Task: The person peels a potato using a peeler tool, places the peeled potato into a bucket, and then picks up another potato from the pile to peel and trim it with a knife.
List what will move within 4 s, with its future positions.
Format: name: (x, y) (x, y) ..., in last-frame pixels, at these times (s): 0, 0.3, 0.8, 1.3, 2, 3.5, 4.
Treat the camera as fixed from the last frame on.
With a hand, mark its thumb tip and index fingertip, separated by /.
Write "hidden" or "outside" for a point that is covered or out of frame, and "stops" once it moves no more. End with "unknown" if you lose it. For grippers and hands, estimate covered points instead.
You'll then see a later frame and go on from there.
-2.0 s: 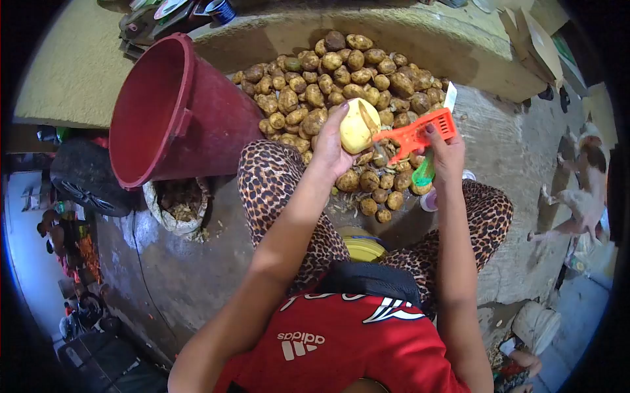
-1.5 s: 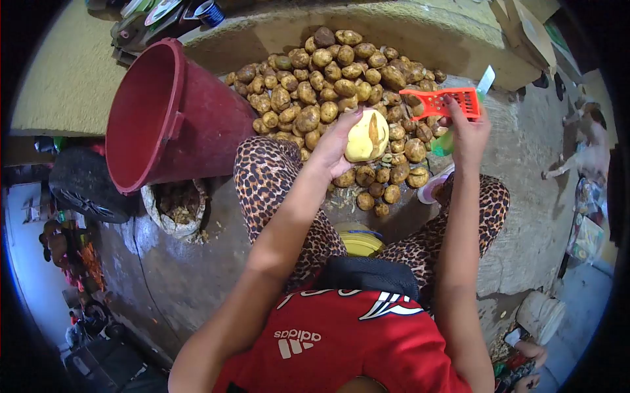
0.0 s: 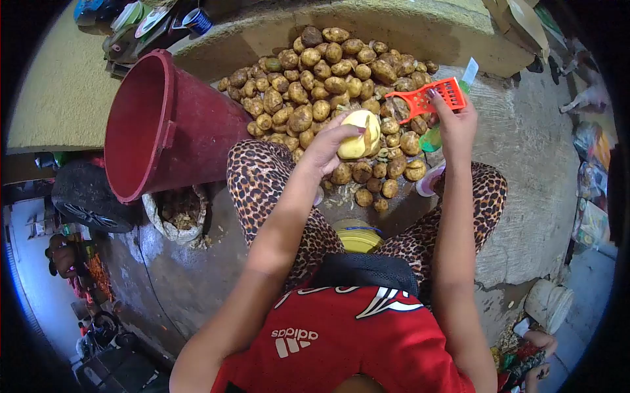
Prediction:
large peeled potato: (359, 135) (356, 125) (356, 128) (351, 122) (334, 115) (320, 112) (316, 114)
orange plastic peeler: (427, 99) (421, 102) (428, 101) (427, 104) (345, 161) (321, 177) (322, 180)
green-handled knife: (446, 116) (440, 117) (445, 118) (441, 118) (354, 136) (338, 144) (337, 148)
left hand: (362, 127)/(366, 115) (374, 148)/(358, 110) (368, 134)/(358, 107) (348, 118)/(352, 100) (308, 99)/(325, 94) (305, 105)/(301, 95) (300, 106)/(297, 96)
right hand: (435, 94)/(437, 89) (427, 95)/(430, 92) (435, 91)/(435, 91) (427, 99)/(428, 97) (358, 165)/(356, 155) (333, 181)/(334, 173) (334, 185)/(333, 177)

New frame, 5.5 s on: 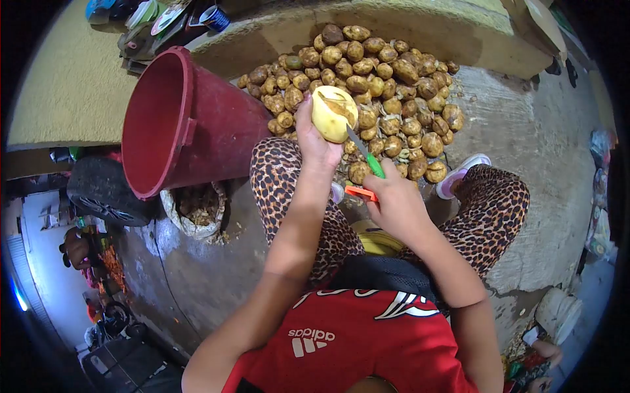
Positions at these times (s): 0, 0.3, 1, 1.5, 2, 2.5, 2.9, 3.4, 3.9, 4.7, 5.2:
large peeled potato: (334, 114) (349, 121) (358, 128) (355, 132) (354, 133) (355, 134) (354, 134) (355, 133) (354, 133) (357, 132) (344, 114)
orange plastic peeler: (361, 194) (382, 189) (376, 178) (370, 185) (371, 185) (376, 193) (370, 196) (359, 193) (354, 195) (357, 184) (390, 170)
green-handled knife: (372, 162) (389, 145) (390, 140) (383, 146) (382, 147) (386, 150) (383, 153) (378, 155) (372, 155) (373, 154) (406, 141)
left hand: (309, 99)/(328, 91) (327, 101)/(345, 94) (337, 102)/(362, 100) (341, 104)/(362, 105) (336, 105)/(355, 106) (342, 106)/(357, 108) (339, 105)/(357, 107) (336, 105)/(352, 106) (332, 109)/(349, 108) (335, 107)/(349, 107) (363, 122)/(341, 98)
right hand: (372, 199)/(372, 190) (381, 188)/(386, 180) (377, 177)/(378, 169) (369, 182)/(375, 178) (369, 182)/(375, 178) (373, 191)/(382, 186) (368, 194)/(376, 192) (359, 191)/(365, 188) (353, 193)/(358, 189) (362, 188)/(365, 181) (393, 175)/(396, 166)

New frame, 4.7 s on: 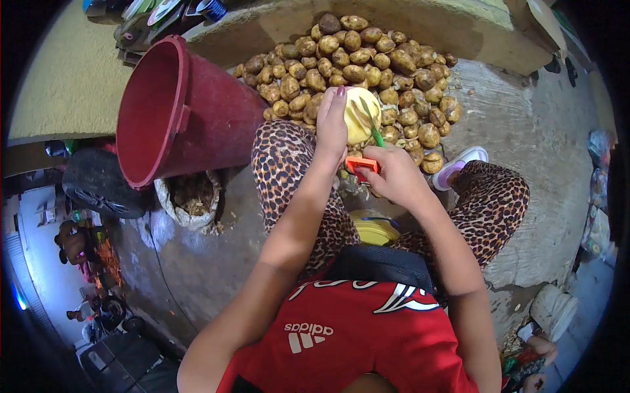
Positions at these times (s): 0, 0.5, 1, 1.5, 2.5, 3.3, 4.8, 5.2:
large peeled potato: (361, 115) (349, 97) (350, 105) (352, 105) (351, 107) (349, 110) (340, 103) (336, 106)
orange plastic peeler: (361, 167) (394, 153) (378, 173) (388, 147) (374, 170) (364, 183) (366, 190) (357, 189)
green-handled knife: (377, 137) (410, 125) (389, 135) (404, 117) (385, 133) (375, 140) (376, 162) (370, 164)
left hand: (340, 90)/(354, 91) (367, 106)/(346, 82) (323, 82)/(347, 80) (328, 81)/(344, 79) (330, 82)/(348, 81) (329, 84)/(346, 84) (323, 82)/(343, 77) (319, 92)/(331, 75)
right hand: (366, 171)/(369, 164) (397, 158)/(401, 149) (379, 171)/(386, 165) (389, 151)/(392, 145) (373, 169)/(383, 164) (362, 179)/(365, 176) (377, 192)/(373, 183) (368, 193)/(363, 182)

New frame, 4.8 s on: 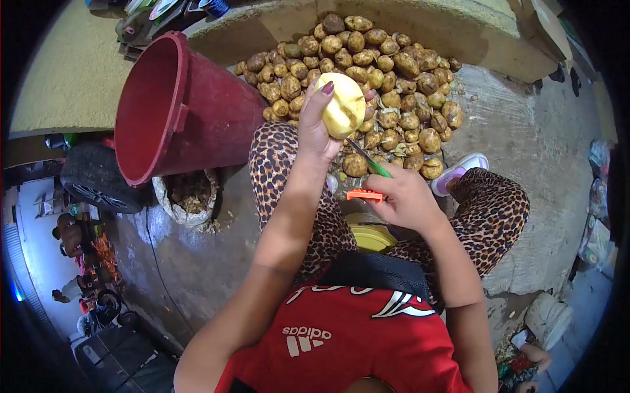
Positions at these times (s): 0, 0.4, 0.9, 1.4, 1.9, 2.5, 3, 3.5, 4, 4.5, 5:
orange plastic peeler: (365, 196) (356, 194) (356, 180) (360, 172) (362, 174) (357, 161) (362, 158) (365, 172) (362, 164) (360, 159) (362, 168)
green-handled knife: (377, 168) (371, 170) (371, 154) (372, 142) (374, 144) (372, 136) (374, 129) (385, 130) (377, 135) (375, 134) (383, 127)
left hand: (325, 84)/(346, 78) (321, 94)/(334, 77) (308, 83)/(339, 80) (309, 85)/(331, 79) (314, 84)/(332, 78) (324, 86)/(334, 83) (324, 83)/(343, 80) (326, 81)/(340, 80) (323, 81)/(333, 78) (325, 80)/(334, 79) (320, 78)/(339, 75)
right hand: (376, 199)/(373, 189) (368, 199)/(363, 188) (370, 186)/(366, 173) (373, 178)/(372, 170) (371, 181)/(371, 173) (369, 167)/(366, 158) (370, 164)/(369, 154) (368, 174)/(368, 162) (373, 169)/(374, 161) (370, 165)/(369, 157) (363, 164)/(365, 158)

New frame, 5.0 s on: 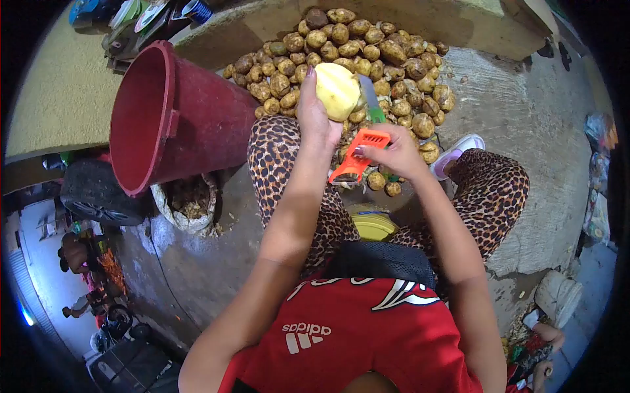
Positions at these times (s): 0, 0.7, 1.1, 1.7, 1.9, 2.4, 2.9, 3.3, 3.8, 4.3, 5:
large peeled potato: (337, 91) (339, 97) (340, 98) (337, 95) (333, 93) (334, 92) (350, 95) (354, 100) (378, 125) (375, 118) (380, 123)
orange plastic peeler: (358, 156) (381, 144) (359, 149) (359, 145) (366, 145) (371, 153) (377, 149) (431, 110) (455, 86) stops
green-handled knife: (376, 114) (393, 115) (365, 125) (369, 123) (376, 121) (387, 120) (383, 127) (447, 118) (474, 97) (462, 110) (469, 102)
left hand: (309, 71)/(328, 66) (318, 77)/(336, 77) (318, 80)/(336, 78) (317, 77)/(330, 74) (314, 75)/(326, 70) (311, 76)/(329, 71) (334, 75)/(345, 69) (339, 80)/(356, 83) (376, 101)/(382, 106) (365, 95)/(383, 104) (375, 102)/(391, 108)
right hand: (359, 151)/(360, 146) (381, 146)/(381, 136) (371, 153)/(370, 146) (373, 151)/(371, 141) (375, 152)/(375, 144) (371, 151)/(374, 141) (387, 151)/(388, 143) (434, 103)/(430, 97) (464, 76)/(462, 76) stops

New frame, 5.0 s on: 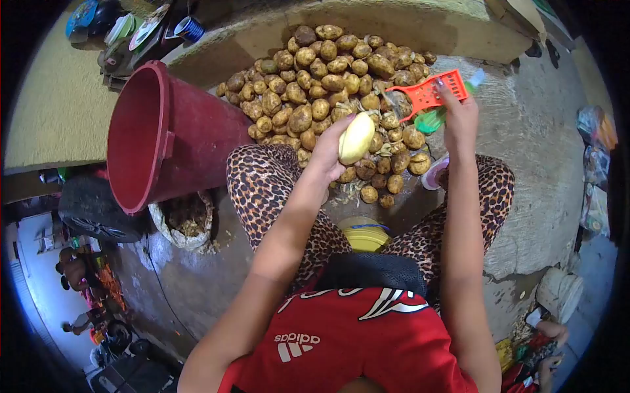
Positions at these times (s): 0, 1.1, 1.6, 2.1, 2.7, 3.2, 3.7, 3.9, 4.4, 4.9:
large peeled potato: (356, 138) (361, 137) (356, 134) (352, 137) (352, 136) (352, 137) (342, 131) (210, 112) hidden hidden
orange plastic peeler: (427, 94) (400, 109) (382, 123) (394, 115) (429, 93) (434, 92) (446, 91) (447, 94) (422, 100) (402, 112)
green-handled knife: (444, 108) (429, 98) (416, 105) (421, 105) (451, 106) (457, 102) (462, 111) (465, 111) (441, 103) (423, 106)
left hand: (350, 118)/(367, 122) (347, 107)/(372, 115) (343, 106)/(366, 111) (341, 106)/(365, 112) (342, 113)/(357, 115) (345, 112)/(364, 122) (327, 109)/(355, 117) (191, 115)/(213, 93) (168, 151)/(171, 143) (325, 113)/(312, 105)
right hand: (439, 83)/(436, 81) (408, 95)/(409, 87) (391, 110)/(393, 103) (402, 100)/(404, 96) (438, 83)/(439, 79) (446, 81)/(445, 79) (460, 83)/(458, 84) (460, 87)/(460, 86) (429, 90)/(430, 87) (407, 102)/(408, 103)

